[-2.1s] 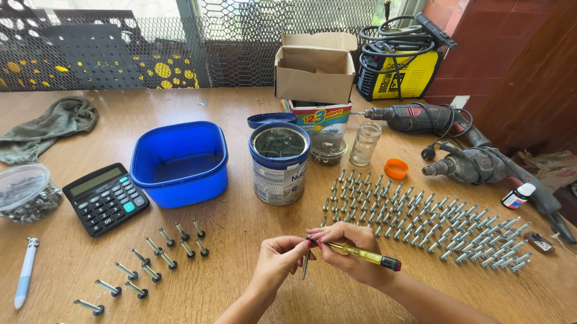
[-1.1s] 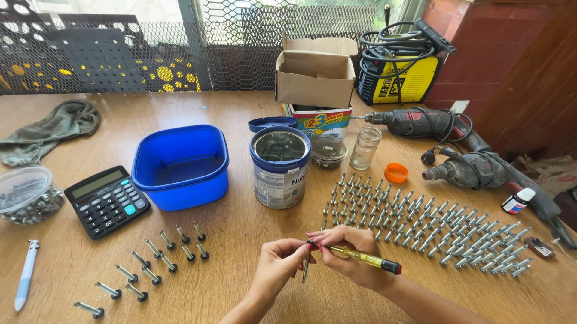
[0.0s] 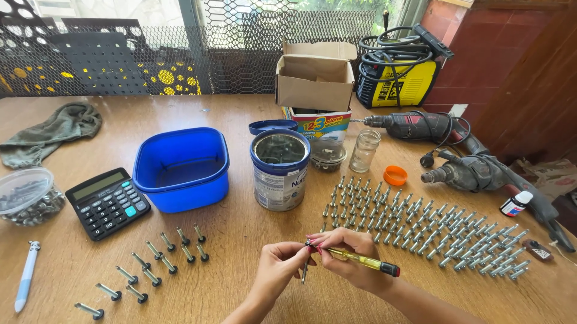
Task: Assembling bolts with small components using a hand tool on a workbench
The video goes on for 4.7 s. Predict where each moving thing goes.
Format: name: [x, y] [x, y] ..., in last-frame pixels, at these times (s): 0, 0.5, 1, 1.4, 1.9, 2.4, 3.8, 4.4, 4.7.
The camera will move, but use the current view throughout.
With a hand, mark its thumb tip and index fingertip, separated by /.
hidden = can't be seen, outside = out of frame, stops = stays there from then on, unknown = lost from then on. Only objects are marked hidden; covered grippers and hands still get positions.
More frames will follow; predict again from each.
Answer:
yellow screwdriver with black and red cap: [363, 260] [364, 259] [365, 260] [364, 262] [365, 262] [365, 263] [365, 262] [367, 244] [364, 245]
right hand: [319, 254]/[321, 249] [320, 253]/[321, 249] [321, 253]/[323, 249] [319, 253]/[322, 250] [321, 253]/[324, 251] [321, 253]/[321, 251] [321, 252]/[323, 250] [326, 244]/[324, 236] [325, 249]/[322, 245]

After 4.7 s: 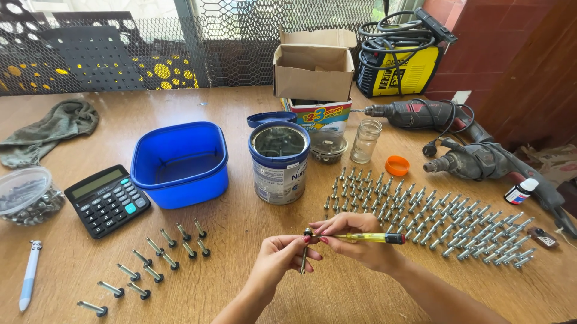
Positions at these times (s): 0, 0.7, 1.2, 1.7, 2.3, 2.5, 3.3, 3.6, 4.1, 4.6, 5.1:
left hand: [306, 238]/[318, 242] [318, 246]/[319, 252] [315, 244]/[325, 251] [312, 245]/[322, 249] [316, 246]/[322, 252] [316, 244]/[327, 250] [318, 250]/[323, 251] [317, 248]/[328, 252] [320, 249]/[323, 246] [318, 247]/[324, 251] [312, 243]/[324, 246]

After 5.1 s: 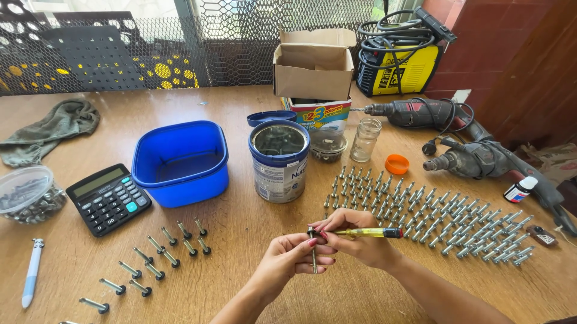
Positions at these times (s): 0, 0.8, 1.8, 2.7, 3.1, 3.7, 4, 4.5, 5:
yellow screwdriver with black and red cap: [365, 232] [362, 237] [365, 239] [364, 240] [362, 245] [366, 238] [368, 237] [354, 230] [333, 257]
long steel bolt with black washer: [313, 250] [313, 254] [314, 253] [310, 253] [310, 254] [314, 254] [315, 251] [296, 224] [319, 248]
left hand: [312, 241]/[324, 244] [317, 243]/[328, 248] [317, 245]/[326, 249] [316, 240]/[328, 246] [319, 248]/[323, 251] [318, 245]/[331, 248] [315, 242]/[331, 244] [301, 228]/[305, 219] [326, 248]/[325, 238]
right hand: [325, 238]/[327, 234] [323, 241]/[323, 238] [323, 243]/[325, 240] [322, 241]/[324, 240] [320, 245]/[324, 245] [324, 241]/[325, 239] [324, 241]/[327, 236] [325, 236]/[314, 231] [313, 245]/[307, 238]

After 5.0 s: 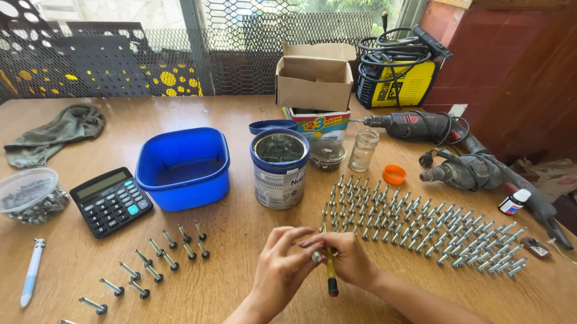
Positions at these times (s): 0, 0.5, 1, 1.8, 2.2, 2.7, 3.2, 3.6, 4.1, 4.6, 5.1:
yellow screwdriver with black and red cap: [330, 265] [331, 270] [341, 251] [238, 181] [207, 257] [292, 233] [339, 254] [326, 261] [351, 236] [353, 242] [353, 235]
long steel bolt with black washer: [316, 256] [318, 257] [321, 229] hidden hidden hidden hidden hidden hidden hidden hidden
long steel bolt with black washer: [202, 249] [202, 249] [202, 249] [202, 249] [228, 240] [266, 226] [308, 233] [303, 241] [294, 244] [303, 254] [304, 257]
left hand: [323, 255]/[323, 245] [321, 256]/[325, 247] [270, 216]/[275, 210] [321, 260]/[319, 251] [329, 271]/[327, 270] [317, 249]/[312, 258] [307, 234]/[313, 226] [306, 236]/[312, 231] [291, 234]/[302, 233] [301, 240]/[312, 244] [303, 242]/[316, 247]
right hand: [310, 253]/[304, 246] [314, 252]/[310, 248] [317, 245]/[320, 239] [248, 164]/[225, 174] [213, 238]/[208, 243] [272, 231]/[270, 226] [315, 242]/[316, 244] [301, 257]/[302, 250] [328, 223]/[317, 216] [318, 240]/[315, 232] [319, 243]/[317, 234]

